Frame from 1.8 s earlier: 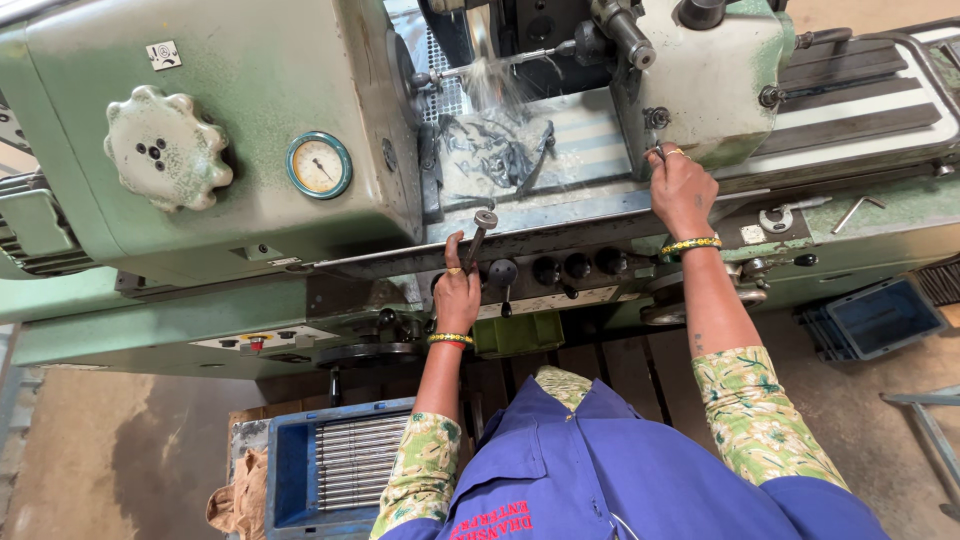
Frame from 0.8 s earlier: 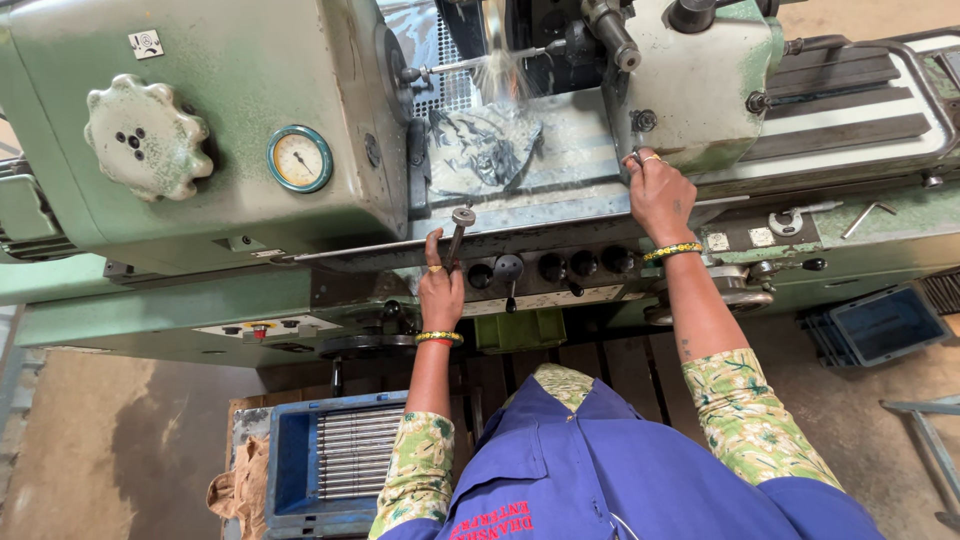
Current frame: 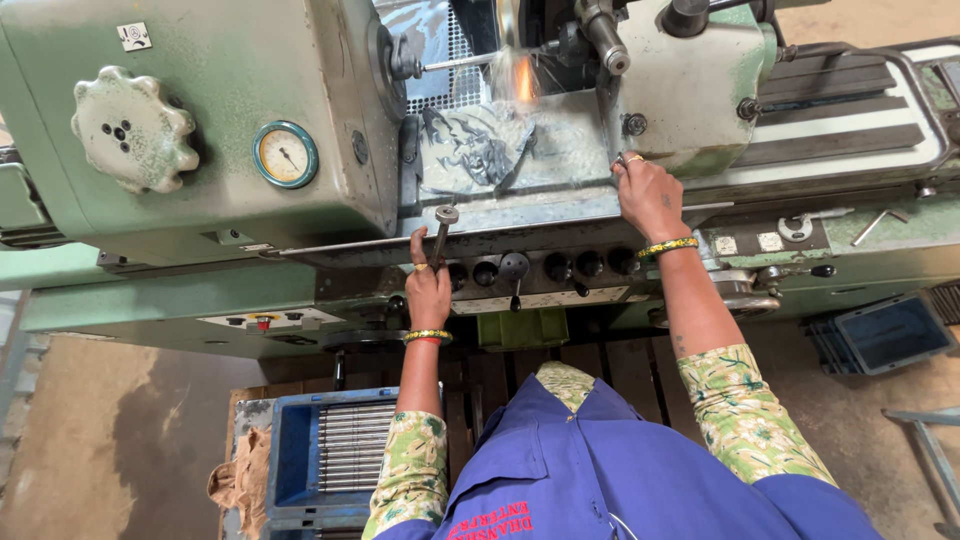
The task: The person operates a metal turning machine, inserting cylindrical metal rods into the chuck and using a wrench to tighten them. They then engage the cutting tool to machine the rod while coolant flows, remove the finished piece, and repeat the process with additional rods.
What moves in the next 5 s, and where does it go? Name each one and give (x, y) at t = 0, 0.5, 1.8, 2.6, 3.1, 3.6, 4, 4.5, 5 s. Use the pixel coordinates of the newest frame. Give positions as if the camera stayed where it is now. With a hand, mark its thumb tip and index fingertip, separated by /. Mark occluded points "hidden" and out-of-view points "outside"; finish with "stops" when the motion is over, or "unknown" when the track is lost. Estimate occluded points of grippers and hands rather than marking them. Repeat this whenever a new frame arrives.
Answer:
dark metal rod with clamp collar: (438, 246) (435, 245) (445, 245) (455, 247) (462, 246) (466, 247) (470, 247) stops
small metal wrench: (622, 160) (618, 160) (637, 158) (651, 150) (663, 149) (671, 147) (678, 146) stops
left hand: (440, 263)/(416, 228) (436, 262)/(413, 226) (446, 263)/(424, 226) (453, 263)/(433, 226) (458, 264)/(440, 225) (462, 266)/(444, 223) (466, 265)/(447, 223) stops
right hand: (618, 166)/(623, 169) (614, 166)/(620, 168) (632, 160)/(631, 163) (648, 156)/(646, 156) (658, 154)/(659, 155) (665, 151)/(667, 152) (670, 149)/(671, 152) (679, 147)/(684, 151) (677, 147)/(679, 151)

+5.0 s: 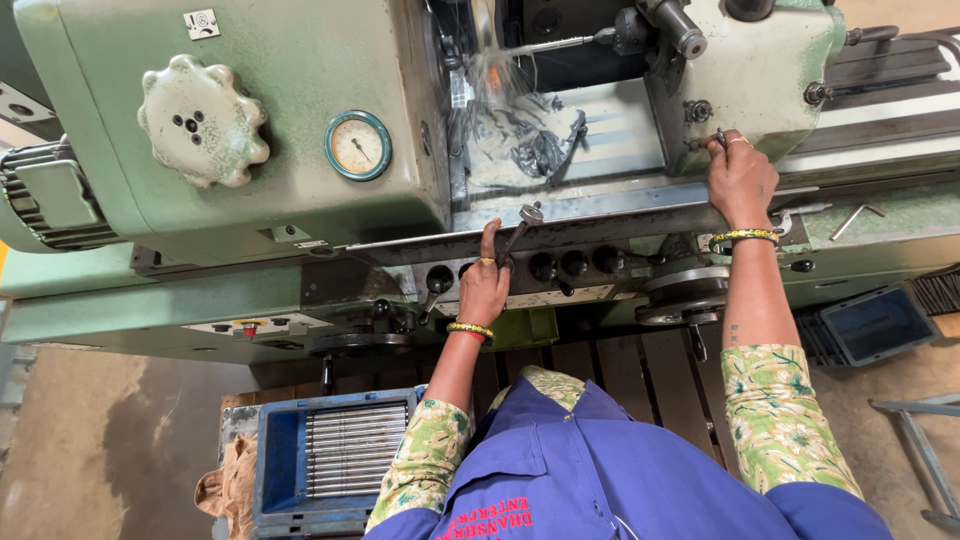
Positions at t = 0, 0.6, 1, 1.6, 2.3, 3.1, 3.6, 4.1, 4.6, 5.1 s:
dark metal rod with clamp collar: (511, 245) (503, 244) (500, 244) (494, 245) (487, 243) (476, 240) (470, 239) (476, 239) (483, 238) (490, 239)
small metal wrench: (722, 138) (713, 143) (710, 143) (700, 145) (690, 145) (674, 147) (668, 148) (674, 146) (683, 145) (692, 143)
left hand: (504, 264)/(487, 218) (496, 263)/(479, 219) (493, 264)/(476, 218) (487, 264)/(471, 220) (483, 261)/(462, 219) (476, 258)/(452, 220) (470, 257)/(446, 220) (476, 258)/(452, 220) (483, 258)/(459, 219) (488, 262)/(467, 220)
right hand: (714, 142)/(715, 146) (707, 147)/(706, 147) (703, 148)/(704, 148) (695, 149)/(691, 149) (684, 148)/(682, 151) (670, 152)/(671, 153) (662, 153)/(664, 154) (669, 150)/(668, 152) (678, 147)/(676, 151) (688, 145)/(684, 148)

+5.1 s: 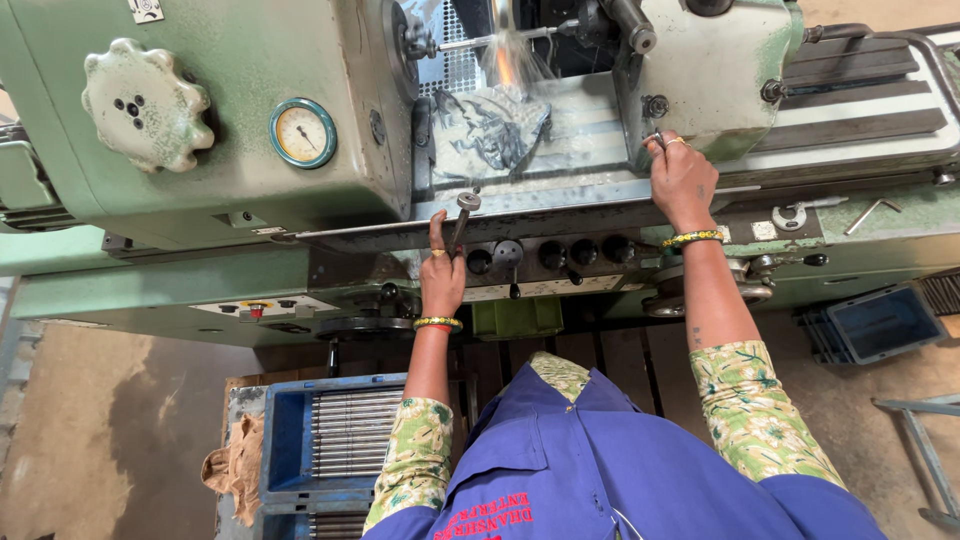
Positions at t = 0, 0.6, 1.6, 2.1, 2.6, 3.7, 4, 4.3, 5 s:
dark metal rod with clamp collar: (458, 231) (465, 232) (479, 236) (488, 232) (492, 233) (475, 241) (469, 241) (462, 244) (451, 245)
small metal wrench: (658, 139) (671, 136) (690, 132) (703, 128) (711, 129) (694, 137) (677, 144) (668, 148) (651, 154)
left hand: (456, 254)/(433, 211) (461, 252)/(440, 210) (472, 256)/(454, 214) (480, 253)/(463, 209) (484, 256)/(468, 209) (467, 261)/(449, 218) (462, 262)/(442, 219) (458, 262)/(436, 221) (449, 262)/(425, 223)
right hand: (654, 141)/(651, 145) (664, 137)/(661, 140) (684, 136)/(679, 135) (696, 130)/(694, 131) (702, 129)/(701, 130) (687, 138)/(684, 137) (674, 148)/(669, 145) (665, 151)/(660, 148) (647, 153)/(645, 153)

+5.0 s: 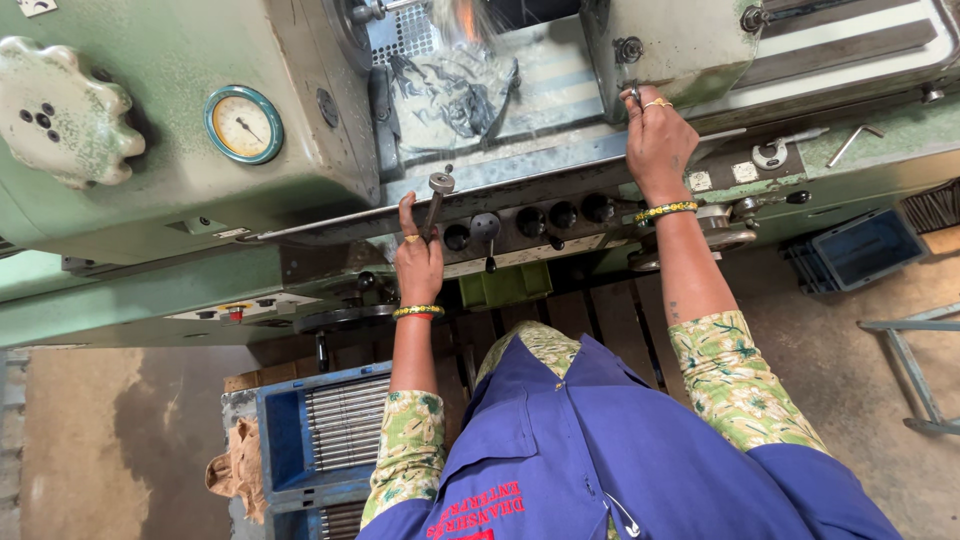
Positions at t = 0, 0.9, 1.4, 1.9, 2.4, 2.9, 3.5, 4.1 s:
small metal wrench: (634, 96) (622, 102) (610, 108) (609, 105) (621, 105) (630, 101) (638, 98) (647, 99)
right hand: (630, 95)/(627, 95) (617, 103)/(617, 104) (604, 108)/(608, 110) (606, 110)/(605, 112) (618, 106)/(615, 106) (625, 103)/(623, 103) (635, 100)/(631, 100) (642, 98)/(638, 97)

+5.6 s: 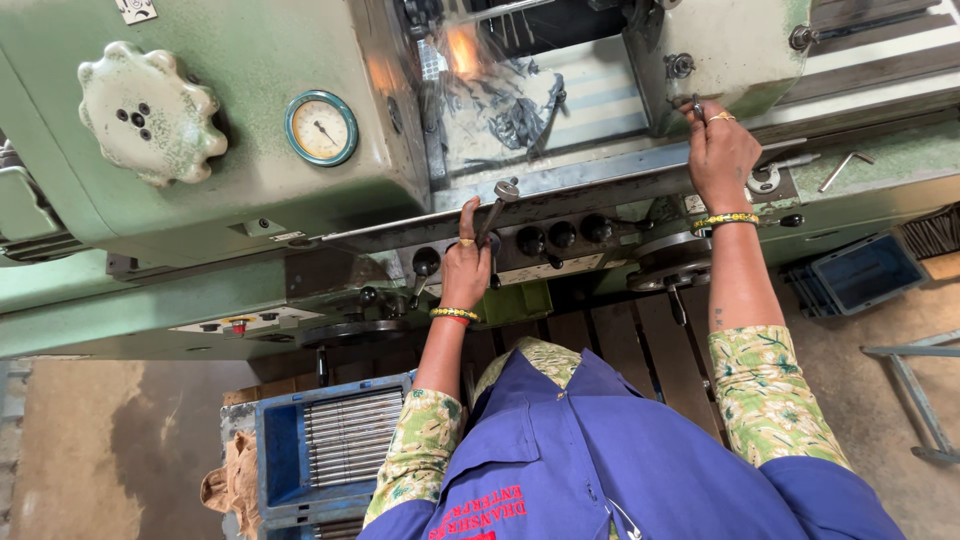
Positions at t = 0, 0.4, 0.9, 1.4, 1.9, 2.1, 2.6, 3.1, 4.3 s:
dark metal rod with clamp collar: (490, 220) (492, 221) (485, 224) (479, 223) (473, 223) (471, 223) (466, 222) (470, 225) (433, 414)
small metal wrench: (698, 110) (702, 110) (692, 114) (684, 116) (677, 119) (675, 119) (668, 120) (691, 112) hidden
left hand: (483, 241)/(465, 198) (485, 241)/(468, 198) (478, 243)/(459, 200) (472, 243)/(452, 200) (469, 243)/(447, 201) (467, 242)/(444, 201) (464, 241)/(438, 201) (469, 244)/(441, 203) (449, 416)/(459, 417)
right hand: (697, 114)/(688, 110) (700, 116)/(690, 110) (689, 118)/(682, 114) (681, 120)/(676, 117) (674, 119)/(669, 119) (669, 119)/(665, 119) (662, 121)/(659, 120) (682, 116)/(674, 116) (450, 310)/(450, 292)

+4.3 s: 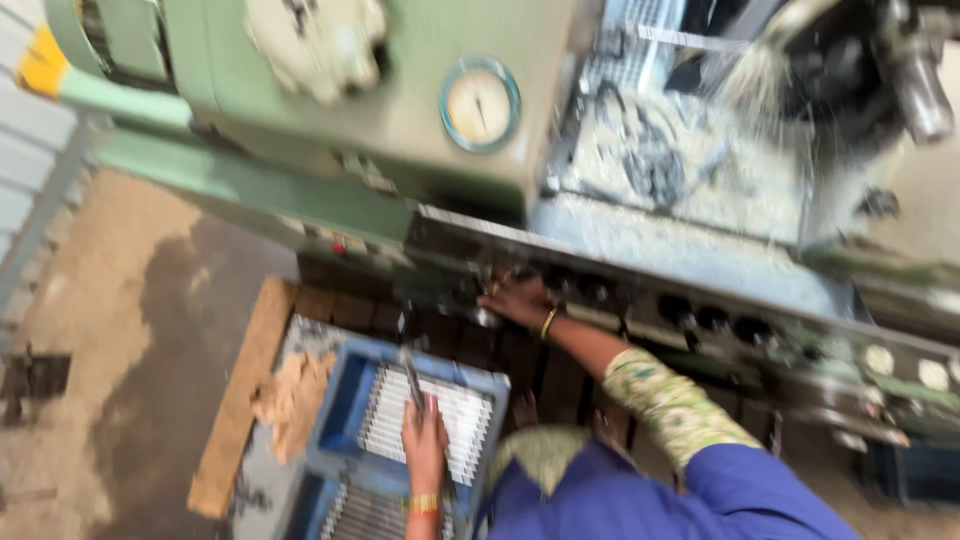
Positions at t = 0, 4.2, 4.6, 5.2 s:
dark metal rod with clamp collar: (415, 390) (710, 58) stops
shiny metal rod: (705, 42) (684, 79) (699, 122) (392, 297)
left hand: (430, 400)/(438, 403) (703, 27)/(696, 39) (734, 112)/(711, 96) (396, 269)/(397, 269)
right hand: (475, 299)/(482, 281) outside outside (738, 323)/(718, 318)

